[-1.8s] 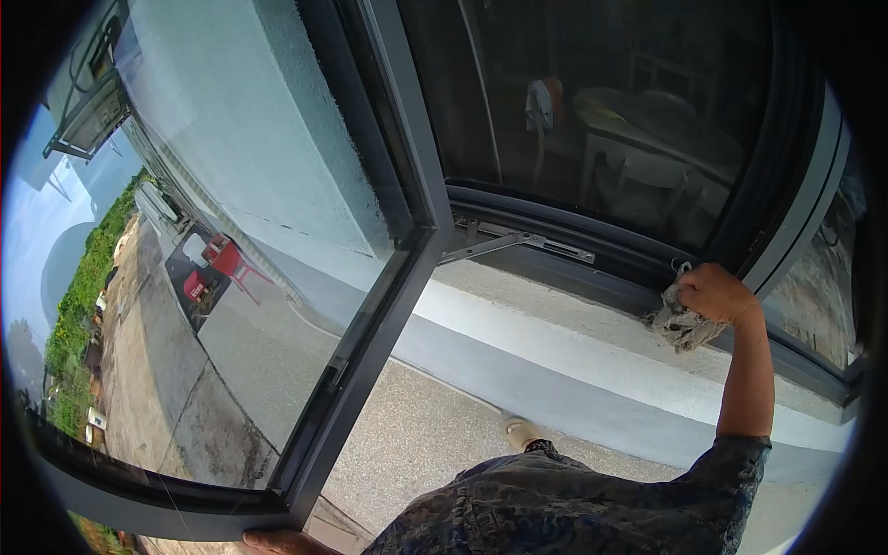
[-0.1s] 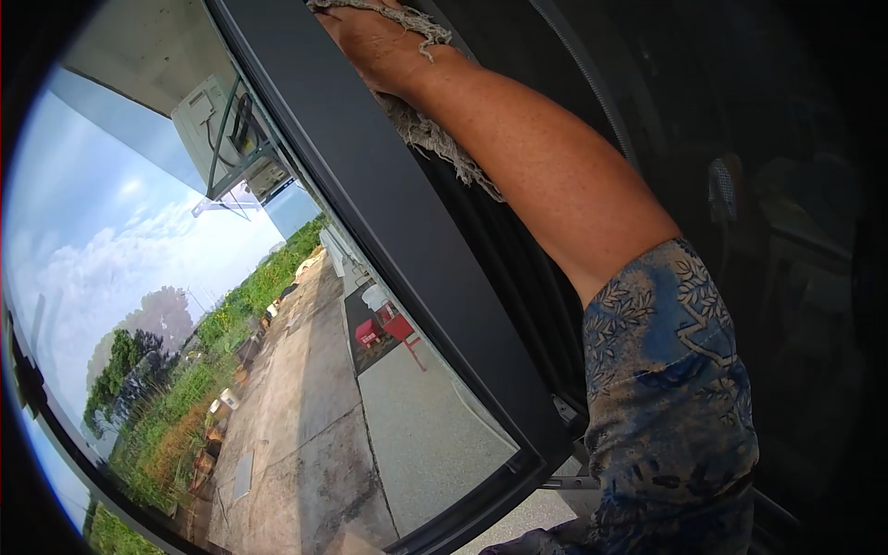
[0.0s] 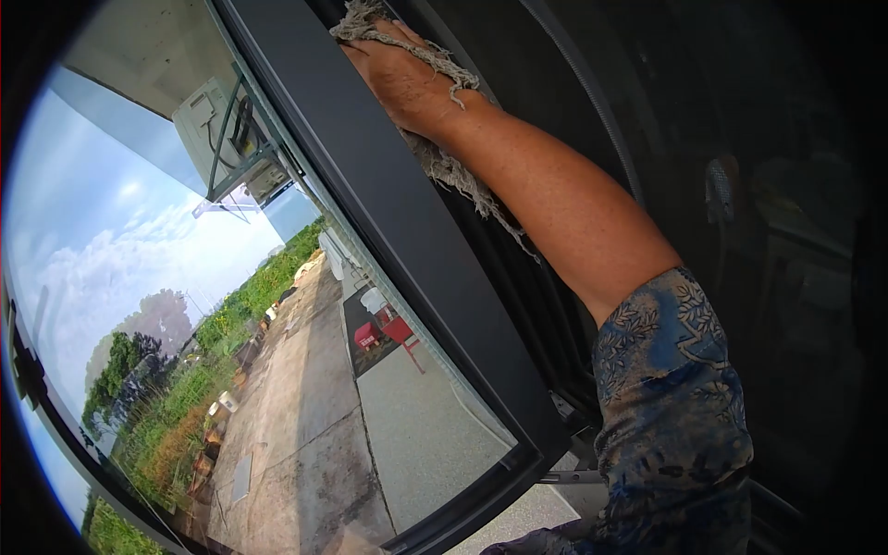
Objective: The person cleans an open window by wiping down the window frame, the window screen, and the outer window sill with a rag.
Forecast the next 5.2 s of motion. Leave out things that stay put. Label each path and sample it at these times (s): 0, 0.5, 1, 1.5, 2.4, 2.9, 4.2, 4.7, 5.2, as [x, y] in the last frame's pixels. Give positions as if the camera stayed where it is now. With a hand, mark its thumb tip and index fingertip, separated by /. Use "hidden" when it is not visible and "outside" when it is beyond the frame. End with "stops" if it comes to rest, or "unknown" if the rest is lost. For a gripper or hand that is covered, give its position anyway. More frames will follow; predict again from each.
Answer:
frayed grey rag: [423, 97] [541, 305] [578, 370] [473, 172] hidden hidden hidden hidden [438, 78]
right hand: [366, 73]/[342, 45] [525, 317]/[500, 295] [566, 394]/[546, 378] [411, 53]/[407, 17] unknown

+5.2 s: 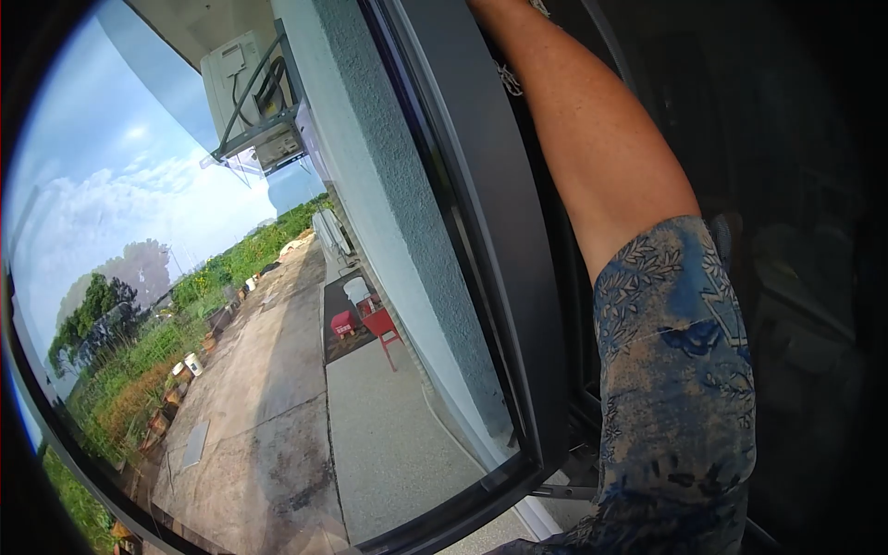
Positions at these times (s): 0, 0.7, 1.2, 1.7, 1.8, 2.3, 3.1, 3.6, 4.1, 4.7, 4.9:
frayed grey rag: [509, 76] [562, 229] [590, 394] hidden hidden outside [639, 194] outside [637, 375] [586, 155] [592, 242]
left hand: [245, 539]/[235, 537] outside/[216, 546] outside/[213, 549] outside outside outside outside/[225, 546] outside outside/[219, 553] stops
right hand: outside [538, 225]/[547, 206] [578, 391]/[587, 371] unknown

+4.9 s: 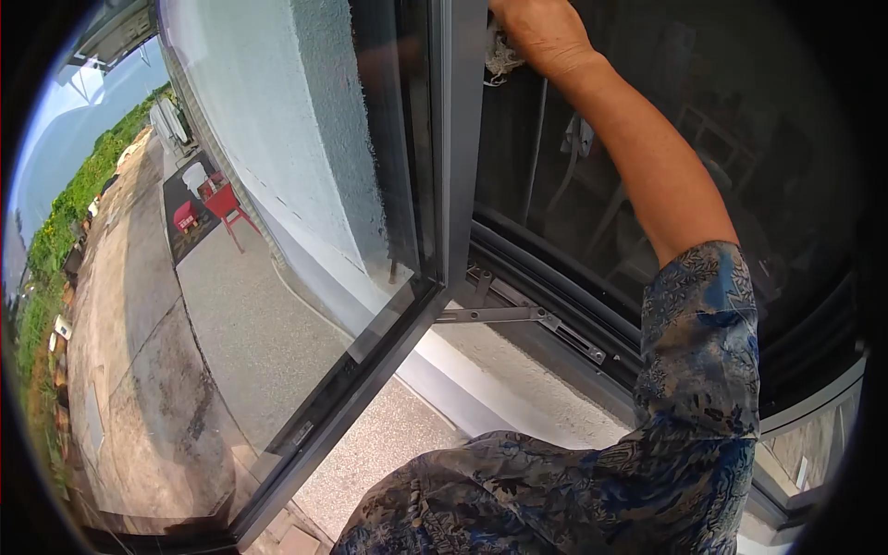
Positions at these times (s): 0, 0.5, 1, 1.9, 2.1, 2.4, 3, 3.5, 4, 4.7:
frayed grey rag: [501, 53] [510, 192] [491, 218] [644, 486] [632, 468] [624, 439] [610, 147] [530, 110] [504, 204] [786, 56]
left hand: [185, 545]/[166, 540] [173, 552]/[162, 538] [173, 519]/[161, 511] [177, 537]/[155, 539] outside [634, 474]/[609, 404] [636, 151]/[579, 93] [575, 78]/[543, 41] [513, 200]/[493, 199] unknown
right hand: [504, 5]/outside [517, 157]/[492, 153] [515, 253]/[495, 240] [666, 474]/[650, 458] [645, 457]/[635, 431] [654, 473]/[638, 420] [776, 454]/[795, 429] [774, 436]/[789, 419] [772, 450]/[783, 427] [758, 450]/[769, 439]

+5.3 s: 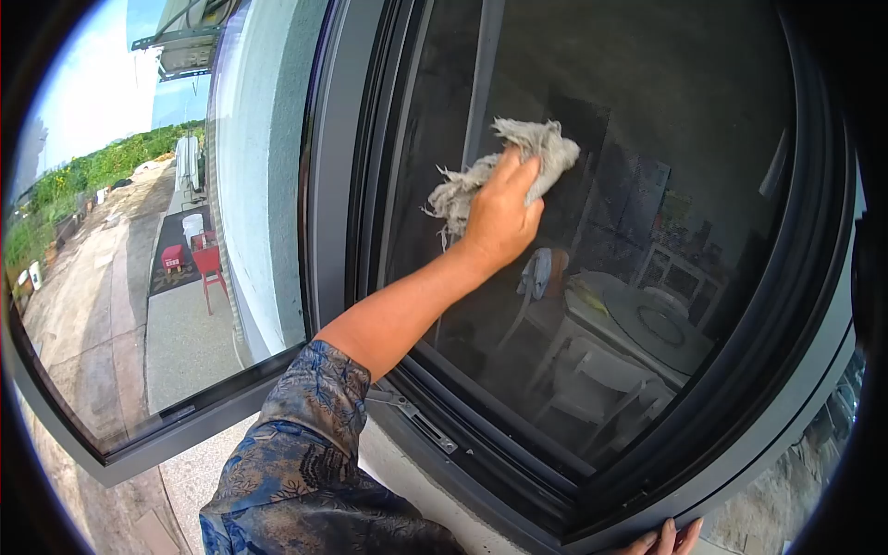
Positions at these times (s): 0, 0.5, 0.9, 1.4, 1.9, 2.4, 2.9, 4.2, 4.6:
frayed grey rag: [516, 160] [495, 96] [461, 98] [479, 220] [443, 130] [546, 416] [416, 277] [396, 297] [429, 324]
left hand: [532, 198]/[536, 158] [498, 102]/[485, 74] [471, 97]/[463, 84] [481, 241]/[469, 210] [436, 75]/[424, 54] [523, 425]/[540, 398] [413, 260]/[400, 242] [401, 292]/[389, 281] [436, 322]/[438, 312]
right hand: [655, 535]/[674, 519] [645, 538]/[662, 533] [656, 533]/[672, 519] [653, 532]/[670, 516] [653, 529]/[670, 513] [661, 535]/[675, 518] [656, 538]/[672, 523] [653, 538]/[667, 516] [656, 541]/[665, 521]

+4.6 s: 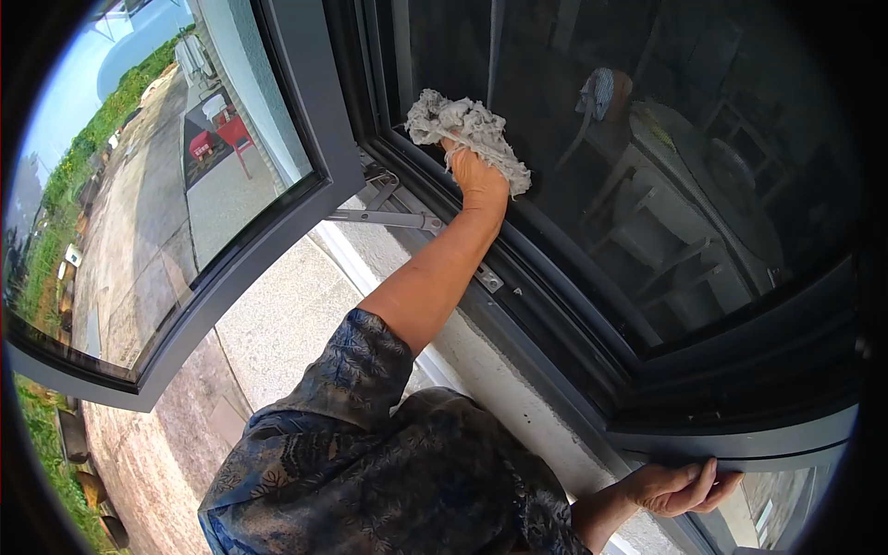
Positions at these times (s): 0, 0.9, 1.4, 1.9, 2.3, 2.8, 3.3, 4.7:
frayed grey rag: [465, 129] [550, 186] [604, 231] outside [587, 99] [706, 87] outside hidden

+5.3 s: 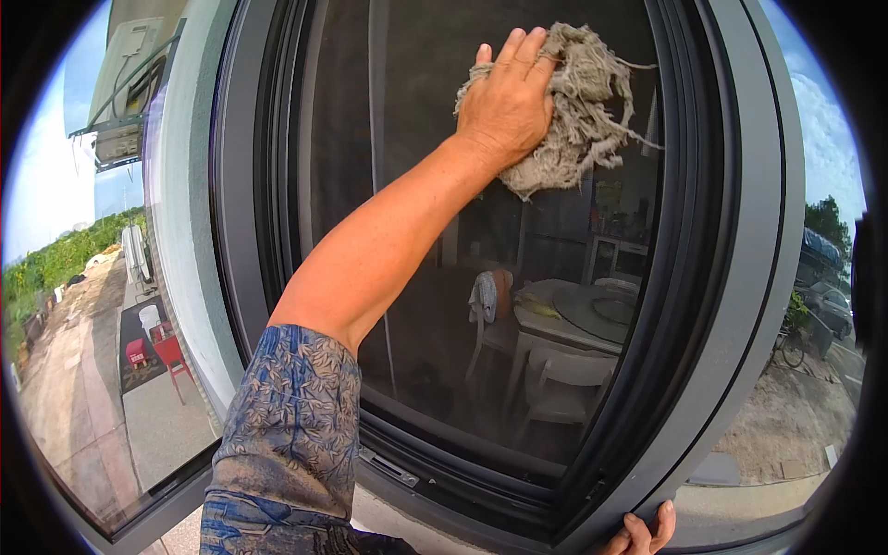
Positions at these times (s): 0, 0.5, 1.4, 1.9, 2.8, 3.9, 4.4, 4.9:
frayed grey rag: [566, 104] [461, 73] [463, 84] [617, 224] [375, 70] [432, 378] [468, 434] [393, 391]
left hand: [545, 98]/[549, 62] [467, 78]/[458, 71] [434, 43]/[416, 23] [598, 233]/[605, 199] [391, 75]/[384, 64] [433, 341]/[488, 329] [388, 423]/[424, 420] [352, 362]/[370, 325]
right hand: [628, 529]/[630, 515] [635, 532]/[631, 519] [636, 528]/[633, 517] [634, 524]/[634, 517] [629, 526]/[639, 516] [492, 436]/[557, 378] [520, 356]/[502, 352] [489, 428]/[487, 363]

